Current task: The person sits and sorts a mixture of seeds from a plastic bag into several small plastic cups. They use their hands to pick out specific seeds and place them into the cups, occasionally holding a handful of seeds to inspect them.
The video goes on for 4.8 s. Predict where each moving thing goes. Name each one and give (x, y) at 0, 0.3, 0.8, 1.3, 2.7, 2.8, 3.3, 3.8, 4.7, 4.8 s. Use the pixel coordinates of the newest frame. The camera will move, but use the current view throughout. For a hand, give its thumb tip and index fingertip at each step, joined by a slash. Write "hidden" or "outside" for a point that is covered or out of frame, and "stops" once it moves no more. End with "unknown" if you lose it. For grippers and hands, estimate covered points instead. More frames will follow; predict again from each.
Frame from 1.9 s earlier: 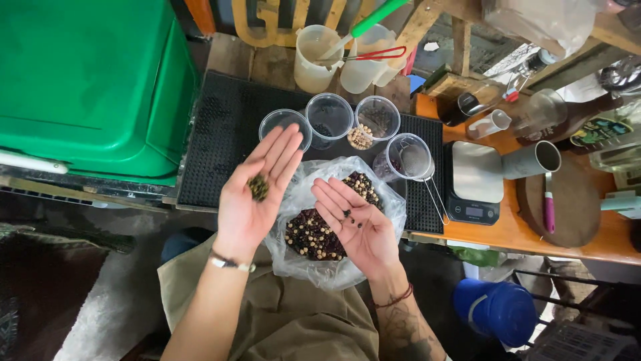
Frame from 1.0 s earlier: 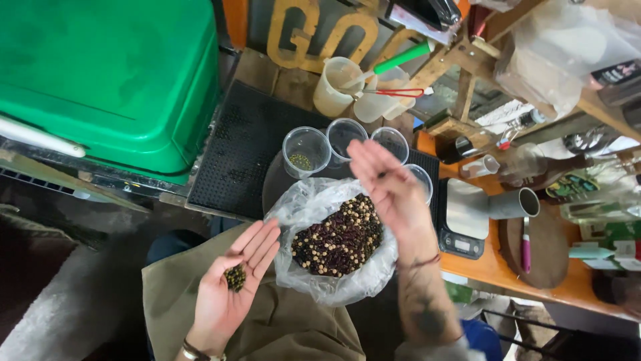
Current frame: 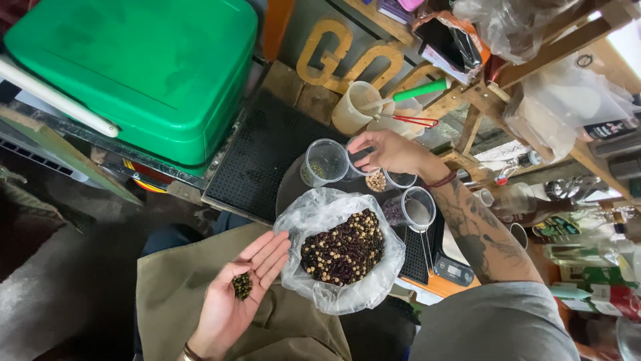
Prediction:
handful of green and dark seeds: (241, 286) (240, 286) (238, 285) (239, 283) (252, 287) (248, 288) (250, 285) (263, 278) (336, 261) (336, 263)
left hand: (249, 264)/(273, 234) (247, 264)/(270, 234) (245, 262)/(269, 233) (247, 261)/(271, 232) (260, 265)/(283, 239) (257, 264)/(280, 239) (259, 263)/(282, 237) (272, 257)/(294, 231) (346, 230)/(367, 228) (346, 231)/(366, 228)
right hand: (368, 165)/(350, 153) (370, 163)/(348, 158) (362, 154)/(346, 155) (373, 134)/(363, 131) (314, 182)/(319, 132) (305, 180)/(315, 135) (355, 189)/(351, 129) (357, 191)/(356, 140) (364, 240)/(336, 225) (363, 241)/(335, 226)

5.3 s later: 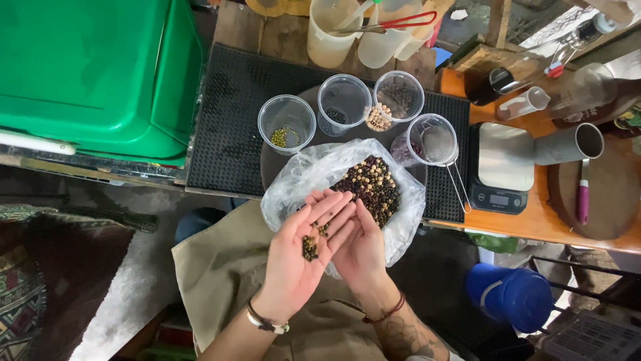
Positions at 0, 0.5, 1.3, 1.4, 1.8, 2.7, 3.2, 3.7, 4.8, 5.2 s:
handful of green and dark seeds: (309, 247) (320, 245) (297, 243) (278, 244) (254, 269) (229, 295) (233, 290) (236, 289) (228, 293) (223, 293)
small bunch of greenish seeds: hidden hidden hidden (346, 219) (358, 213) (377, 120) (367, 113) (367, 109) (300, 131) (299, 135)
left hand: (309, 209)/(341, 195) (322, 203)/(358, 195) (303, 201)/(337, 190) (281, 205)/(315, 188) (250, 233)/(282, 218) (224, 257)/(256, 240) (222, 254)/(262, 234) (228, 253)/(265, 235) (218, 258)/(256, 238) (212, 257)/(251, 238)
right hand: (357, 202)/(325, 193) (352, 204)/(323, 200) (354, 204)/(334, 200) (357, 207)/(336, 194) (363, 205)/(342, 186) (365, 101)/(352, 95) (354, 89)/(339, 90) (363, 84)/(340, 88) (293, 126)/(270, 112) (285, 124)/(271, 122)

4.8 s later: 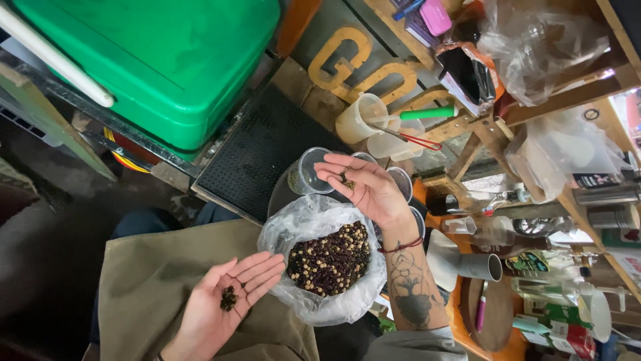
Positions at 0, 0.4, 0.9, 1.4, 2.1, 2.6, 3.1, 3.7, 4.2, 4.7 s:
small bunch of greenish seeds: (347, 182) (340, 184) (343, 185) (342, 181) (347, 182) (369, 187) (390, 192) (391, 188) (391, 184) (394, 190)
right hand: (346, 176)/(327, 158) (337, 171)/(319, 164) (343, 168)/(319, 168) (346, 170)/(322, 162) (347, 174)/(331, 161) (376, 183)/(368, 167) (388, 185)/(374, 170) (391, 175)/(390, 170) (391, 181)/(383, 161) (387, 176)/(383, 165)

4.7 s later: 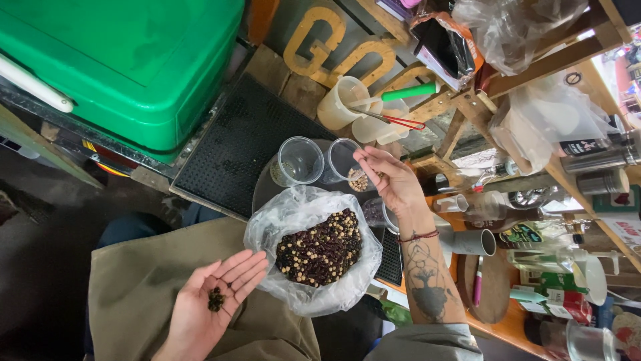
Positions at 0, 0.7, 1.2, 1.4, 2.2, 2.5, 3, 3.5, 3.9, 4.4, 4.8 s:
small bunch of greenish seeds: (380, 174) (373, 167) (351, 164) (332, 161) (334, 162) (338, 161) (346, 166) (355, 173) (356, 171) (359, 170) (357, 165)
right hand: (371, 161)/(367, 150) (377, 161)/(361, 145) (354, 163)/(334, 141) (335, 155)/(316, 140) (326, 156)/(307, 141) (334, 156)/(313, 136) (346, 166)/(326, 142) (353, 169)/(337, 146) (355, 156)/(339, 147) (365, 148)/(344, 146) (365, 161)/(340, 142)

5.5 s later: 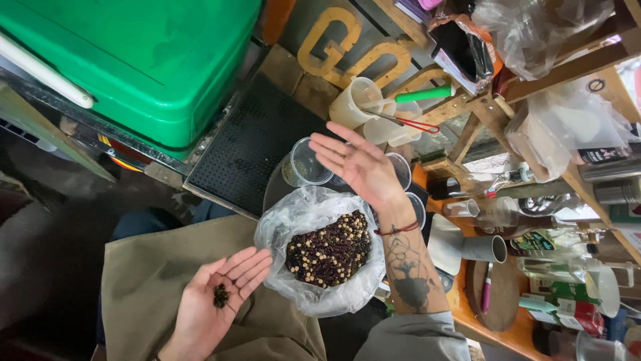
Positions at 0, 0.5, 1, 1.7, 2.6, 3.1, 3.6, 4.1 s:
right hand: (345, 155)/(328, 127) (345, 156)/(327, 126) (408, 144)/(407, 107) (340, 178)/(348, 179) (325, 186)/(344, 177) (324, 182)/(350, 181) (344, 192)/(350, 182) (370, 186)/(355, 180)

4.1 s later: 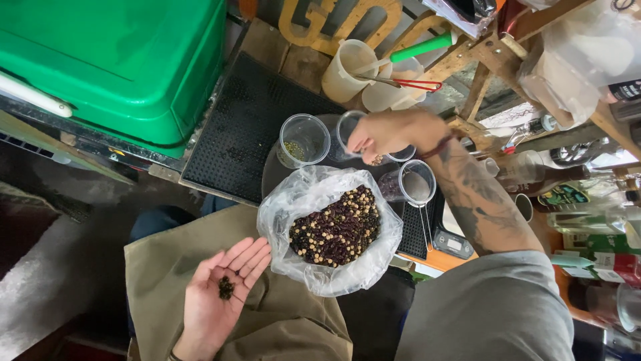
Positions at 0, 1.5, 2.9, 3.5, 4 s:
right hand: (369, 158)/(353, 154) (321, 158)/(342, 164) (329, 176)/(353, 168) (325, 169)/(360, 148) (325, 168)/(363, 149)

